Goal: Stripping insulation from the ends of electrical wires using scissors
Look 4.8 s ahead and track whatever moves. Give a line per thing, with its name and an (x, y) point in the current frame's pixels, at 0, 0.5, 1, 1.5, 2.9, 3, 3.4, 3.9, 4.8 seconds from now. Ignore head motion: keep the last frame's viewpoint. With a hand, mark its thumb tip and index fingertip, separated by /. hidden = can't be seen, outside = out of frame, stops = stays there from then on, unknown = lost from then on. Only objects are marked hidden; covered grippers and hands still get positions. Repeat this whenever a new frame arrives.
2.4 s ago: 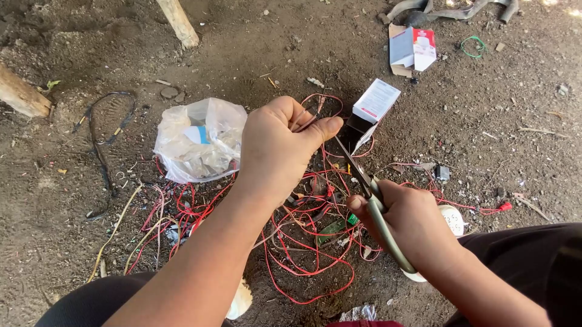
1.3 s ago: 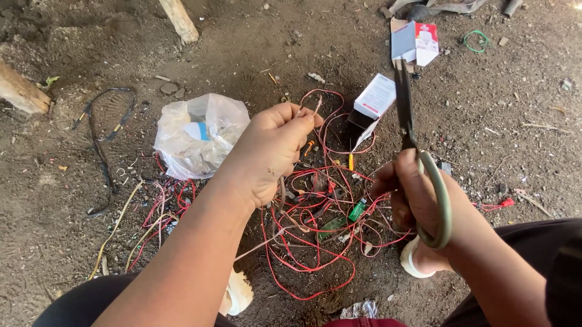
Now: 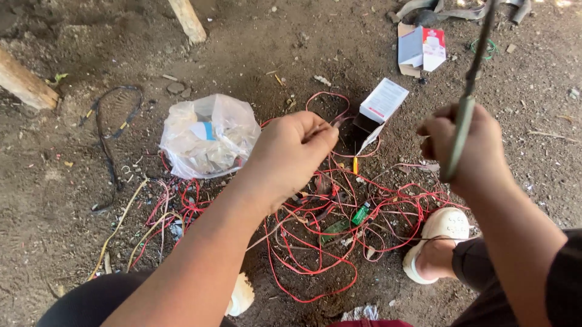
green-handled scissors: (467, 96) (415, 114) (425, 84) (442, 73) (376, 195) (377, 194) (378, 194) (377, 196) (385, 193)
pale pink twin wire: (327, 127) (329, 128) (340, 124) (349, 137) (332, 102) (331, 101) (335, 103) (322, 112) (320, 113)
left hand: (331, 137)/(329, 149) (337, 138)/(338, 142) (352, 131)/(361, 143) (356, 127)/(372, 134) (327, 110)/(330, 113) (328, 108)/(328, 111) (329, 111)/(333, 116) (348, 121)/(332, 133) (342, 128)/(326, 133)
right hand: (431, 124)/(426, 124) (379, 143)/(381, 141) (366, 119)/(370, 115) (383, 109)/(389, 92) (361, 204)/(367, 224) (362, 201)/(366, 222) (362, 199)/(374, 227) (359, 205)/(371, 227) (364, 204)/(387, 226)

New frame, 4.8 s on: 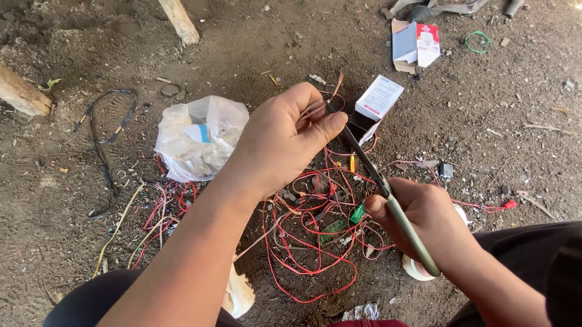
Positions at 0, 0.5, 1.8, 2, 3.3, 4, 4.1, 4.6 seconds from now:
green-handled scissors: (384, 189) (387, 189) (380, 188) (381, 189) (400, 172) (434, 120) (437, 103) (421, 109)
pale pink twin wire: (318, 107) (317, 111) (323, 107) (324, 108) (305, 116) (340, 124) (355, 135) (363, 133)
left hand: (341, 123)/(324, 129) (344, 119)/(309, 141) (321, 117)/(329, 128) (322, 118)/(329, 130) (334, 120)/(314, 136) (347, 134)/(357, 140) (355, 144)/(363, 151) (359, 132)/(362, 137)
right hand: (363, 201)/(385, 222) (365, 203)/(387, 217) (360, 205)/(373, 214) (362, 207)/(378, 220) (382, 175)/(380, 199) (386, 156)/(386, 157) (386, 140)/(381, 135) (381, 137)/(386, 133)

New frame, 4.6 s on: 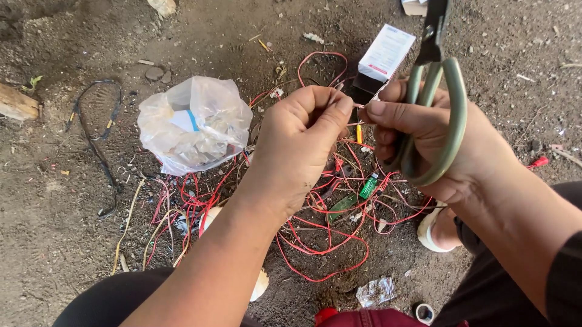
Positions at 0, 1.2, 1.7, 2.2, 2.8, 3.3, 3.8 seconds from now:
green-handled scissors: (431, 64) (361, 124) (364, 122) (363, 122) (366, 125) (410, 89) (418, 75)
pale pink twin wire: (353, 105) (276, 63) (279, 63) (280, 63) (282, 62) (351, 110) (361, 119)
left hand: (346, 108)/(351, 112) (288, 66)/(290, 64) (290, 70)/(295, 66) (288, 73)/(293, 66) (288, 73)/(294, 71) (341, 114)/(346, 115) (363, 129)/(364, 124)
right hand: (378, 107)/(384, 101) (333, 183)/(376, 143) (339, 184)/(382, 144) (341, 171)/(382, 150) (349, 148)/(377, 157) (366, 125)/(363, 118) (387, 115)/(385, 125)

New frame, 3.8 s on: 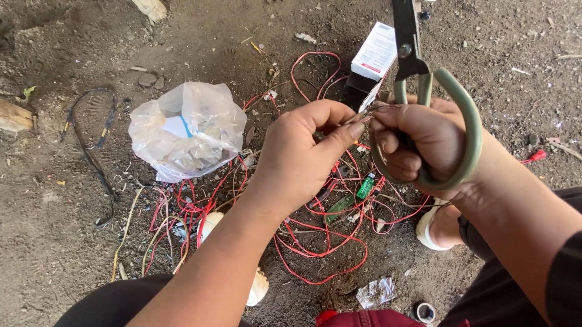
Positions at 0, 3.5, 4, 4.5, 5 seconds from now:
green-handled scissors: (415, 73) (383, 202) stops
pale pink twin wire: (356, 119) hidden hidden outside hidden

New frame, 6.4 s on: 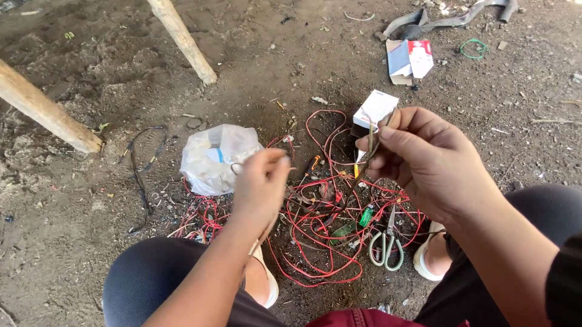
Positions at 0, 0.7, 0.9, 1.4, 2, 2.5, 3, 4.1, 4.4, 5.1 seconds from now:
green-handled scissors: (388, 236) (388, 236) (388, 236) (466, 185) (430, 204) (358, 147) (342, 164) (349, 161) (346, 167) (395, 122)
pale pink twin wire: (264, 234) (285, 215) (295, 201) (311, 152) (289, 166) (286, 178) (287, 180) (289, 170) (290, 174) (287, 180)
dark brown twin wire: (375, 141) (313, 130) (329, 107) (339, 88) (322, 82) (305, 100) (304, 104) (302, 110) (302, 112) (297, 117)
left hand: (285, 163)/(282, 156) (312, 134)/(317, 138) (329, 116)/(335, 119) (340, 90)/(348, 93) (322, 88)/(328, 87) (307, 105)/(311, 101) (310, 109)/(315, 108) (324, 105)/(316, 112) (323, 109)/(316, 114) (318, 111)/(303, 127)
right hand: (389, 133)/(384, 131) (396, 176)/(400, 184) (427, 217)/(427, 221) (460, 208)/(468, 217) (415, 212)/(419, 217) (355, 142)/(335, 163) (333, 168)/(325, 165) (334, 157)/(340, 160) (343, 171)/(336, 167) (388, 122)/(377, 141)

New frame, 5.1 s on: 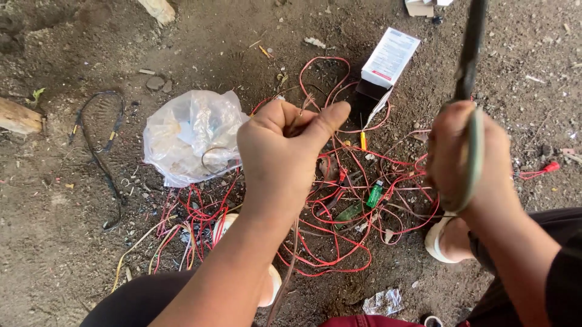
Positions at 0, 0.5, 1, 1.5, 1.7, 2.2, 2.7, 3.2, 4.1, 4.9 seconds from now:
green-handled scissors: (464, 100) (462, 88) (402, 129) (360, 158) (359, 158) (361, 162) (361, 163) (410, 118) (359, 167) (355, 163)
pale pink twin wire: (293, 254) (308, 252) (305, 239) (304, 239) (304, 238) (296, 240) (298, 248) (307, 238) (310, 231) (304, 234)
dark brown twin wire: (298, 120) (357, 123) (303, 97) (304, 100) (305, 100) (302, 115) (309, 113) (327, 98) (303, 95) (306, 101)
left hand: (340, 108)/(312, 138) (357, 129)/(360, 127) (316, 101)/(319, 95) (322, 102)/(329, 98) (322, 102)/(329, 99) (337, 109)/(323, 115) (343, 108)/(328, 123) (331, 109)/(338, 105) (317, 98)/(320, 97) (322, 105)/(326, 106)
right hand: (456, 104)/(429, 135) (403, 131)/(411, 122) (388, 145)/(372, 153) (339, 183)/(357, 174) (336, 186)/(361, 181) (345, 185)/(362, 180) (347, 180)/(360, 182) (379, 143)/(376, 163) (339, 184)/(344, 181) (337, 180)/(356, 182)

